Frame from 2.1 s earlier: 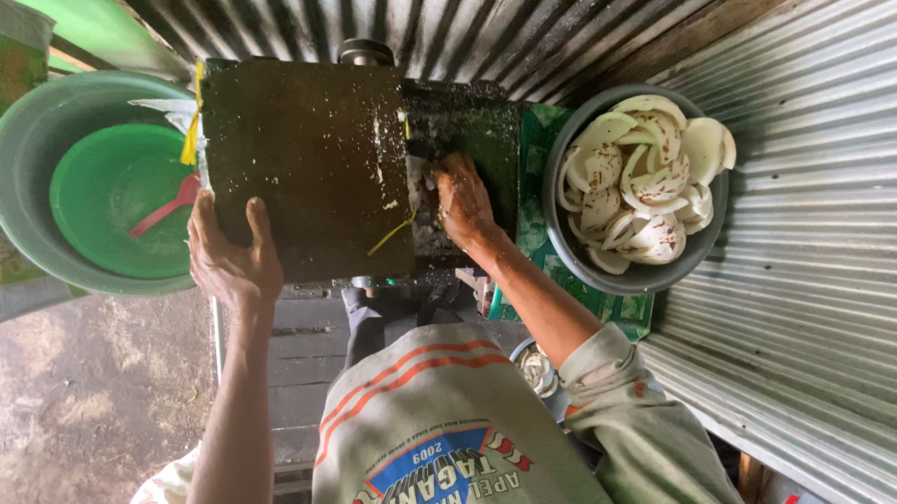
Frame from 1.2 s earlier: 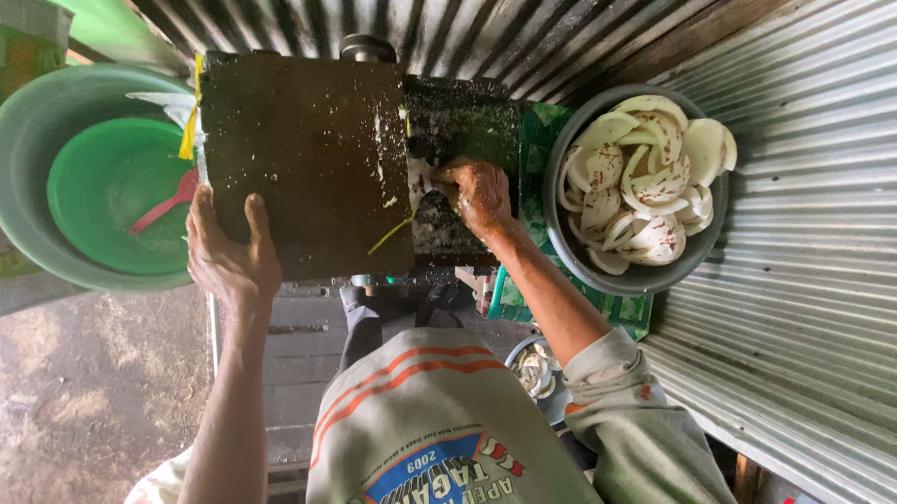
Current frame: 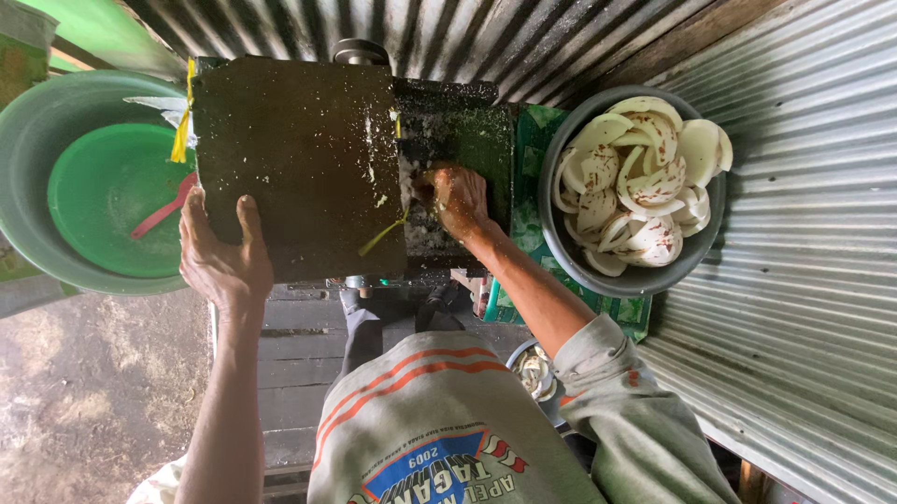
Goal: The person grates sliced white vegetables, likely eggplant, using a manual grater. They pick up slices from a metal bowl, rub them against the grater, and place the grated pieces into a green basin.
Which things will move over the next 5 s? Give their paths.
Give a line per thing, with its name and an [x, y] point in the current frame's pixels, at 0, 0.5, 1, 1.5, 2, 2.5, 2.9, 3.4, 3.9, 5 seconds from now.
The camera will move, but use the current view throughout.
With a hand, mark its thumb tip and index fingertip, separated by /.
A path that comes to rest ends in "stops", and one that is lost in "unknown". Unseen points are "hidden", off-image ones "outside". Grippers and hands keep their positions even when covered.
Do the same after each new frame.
broad rounded white coconut piece: [653, 242] [653, 242] [653, 242] [653, 242] [655, 249] [651, 258] [518, 205] [454, 172] [433, 165] [461, 196]
left hand: [245, 197]/[194, 188] [245, 198]/[196, 185] [207, 203]/[194, 190] [196, 208]/[197, 187] [237, 199]/[231, 191] [213, 196]/[217, 191] [244, 191]/[204, 188] [256, 191]/[205, 186] stops
right hand: [434, 175]/[416, 180] [434, 165]/[420, 180] [421, 165]/[428, 190] [668, 238]/[685, 224] [674, 281]/[692, 245] [700, 248]/[684, 238] [559, 220]/[552, 170] [462, 198]/[465, 146] [446, 197]/[448, 161] [470, 215]/[473, 170]

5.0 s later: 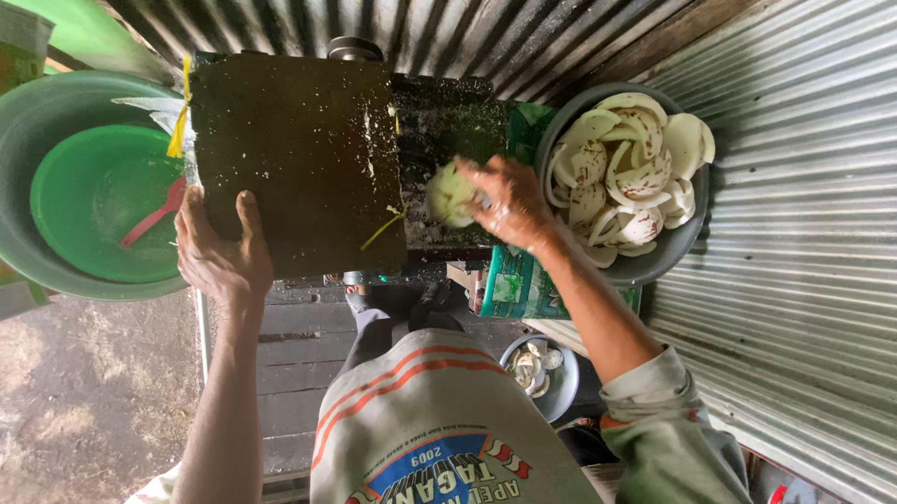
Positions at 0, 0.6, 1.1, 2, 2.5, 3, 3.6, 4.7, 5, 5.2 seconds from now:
broad rounded white coconut piece: [451, 193] [422, 200] [422, 174] stops
right hand: [461, 211]/[462, 167] [434, 223]/[432, 192] [420, 188]/[440, 165] [437, 182]/[430, 166] [423, 193]/[425, 150] [425, 195]/[433, 164] [428, 179]/[423, 169] [424, 168]/[407, 156] [440, 149]/[422, 150] [441, 165]/[429, 164]

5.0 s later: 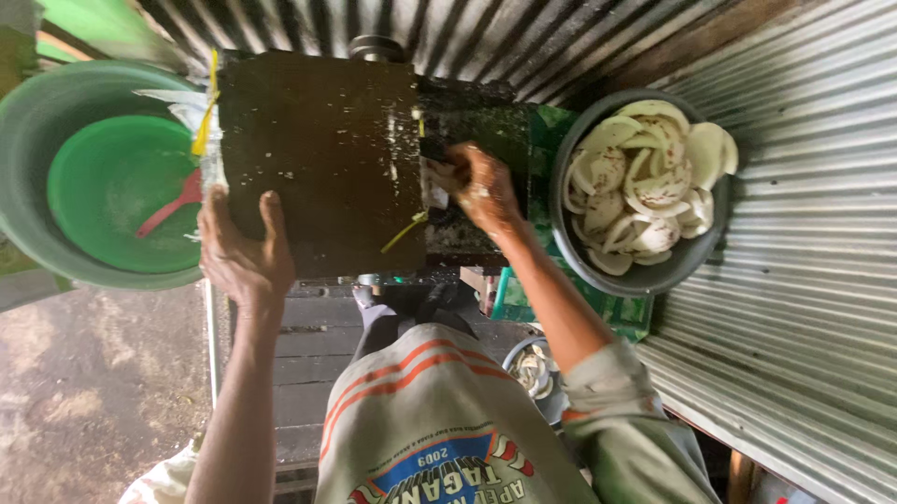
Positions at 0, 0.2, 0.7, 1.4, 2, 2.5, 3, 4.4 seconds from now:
broad rounded white coconut piece: [439, 182] [436, 179] [433, 177] [429, 183] [428, 179] [427, 174] [428, 172] [559, 172]
left hand: [271, 191]/[212, 183] [269, 191]/[212, 183] [273, 192]/[215, 182] [267, 192]/[212, 180] [268, 193]/[210, 182] [269, 195]/[213, 183] [266, 194]/[213, 180] [264, 205]/[228, 192]
right hand: [460, 153]/[443, 153] [459, 168]/[447, 167] [450, 174]/[446, 172] [452, 193]/[442, 176] [457, 167]/[447, 170] [448, 166]/[440, 157] [443, 161]/[438, 167] [564, 185]/[571, 175]

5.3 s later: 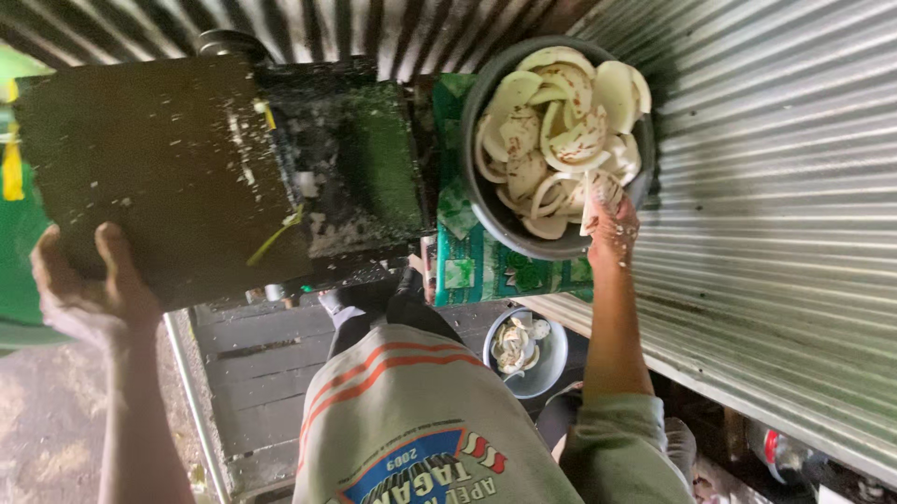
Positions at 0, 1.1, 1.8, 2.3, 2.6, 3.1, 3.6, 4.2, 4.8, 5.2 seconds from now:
brown-speckled white coconut piece: [600, 199] [327, 185] [323, 188] [321, 164] [319, 173] [318, 173] [311, 180] [310, 175] [306, 175] [299, 179]
left hand: [109, 237]/[69, 229] [105, 231]/[47, 229] [104, 226]/[47, 227] [105, 228]/[43, 227] [110, 228]/[53, 228] [107, 226]/[47, 226] [100, 230]/[42, 232] stops
right hand: [591, 194]/[604, 182] [356, 188]/[344, 170] [347, 197]/[345, 187] [345, 159]/[346, 148] [346, 178]/[338, 166] [320, 183]/[338, 172] [341, 170]/[351, 181] [335, 170]/[343, 174] [323, 163]/[321, 156] [322, 175]/[307, 166]

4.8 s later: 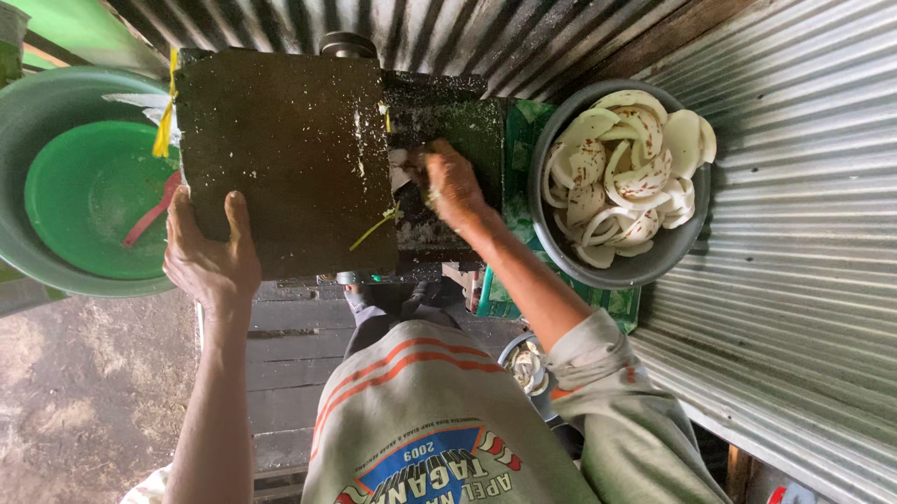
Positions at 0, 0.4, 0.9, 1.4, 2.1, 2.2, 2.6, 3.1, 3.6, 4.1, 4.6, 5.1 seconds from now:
brown-speckled white coconut piece: [404, 168] [404, 171] [403, 171] [409, 170] [450, 171] [534, 181] hidden hidden hidden hidden hidden hidden
curved white coconut wedge: [601, 224] [601, 224] [601, 224] [601, 224] [601, 224] [601, 224] [609, 230] [592, 223] [449, 171] [418, 190] stops
left hand: [232, 194]/[181, 187] [232, 194]/[178, 187] [232, 195]/[181, 189] [234, 194]/[185, 188] [186, 196]/[182, 182] [212, 195]/[191, 185] [223, 192]/[207, 231] [204, 205]/[192, 197] [236, 195]/[183, 189] stops
right hand: [424, 160]/[421, 153] [427, 171]/[415, 161] [416, 176]/[409, 166] [423, 166]/[407, 167] [460, 178]/[461, 167] [537, 191]/[538, 182] [587, 237]/[609, 230] [608, 249]/[615, 215] [464, 178]/[452, 144] [449, 200]/[430, 180] [444, 205]/[429, 190] [447, 204]/[424, 184]

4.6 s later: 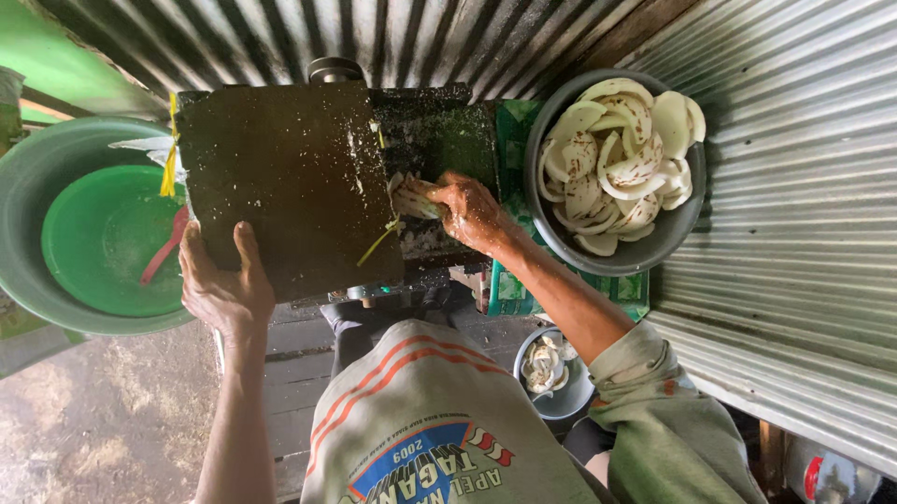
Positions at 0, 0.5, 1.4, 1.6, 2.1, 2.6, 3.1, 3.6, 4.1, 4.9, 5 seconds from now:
curved white coconut wedge: [413, 197] [414, 196] [407, 192] [407, 190] [412, 184] [402, 181] [397, 182] stops
right hand: [445, 212]/[428, 199] [448, 211]/[423, 194] [436, 201]/[426, 194] [429, 193]/[412, 182] [440, 195]/[436, 184] [429, 175]/[437, 186] [423, 176]/[426, 167] [418, 176]/[423, 162] [433, 189]/[421, 184] [416, 188]/[411, 181] [420, 191]/[410, 183]

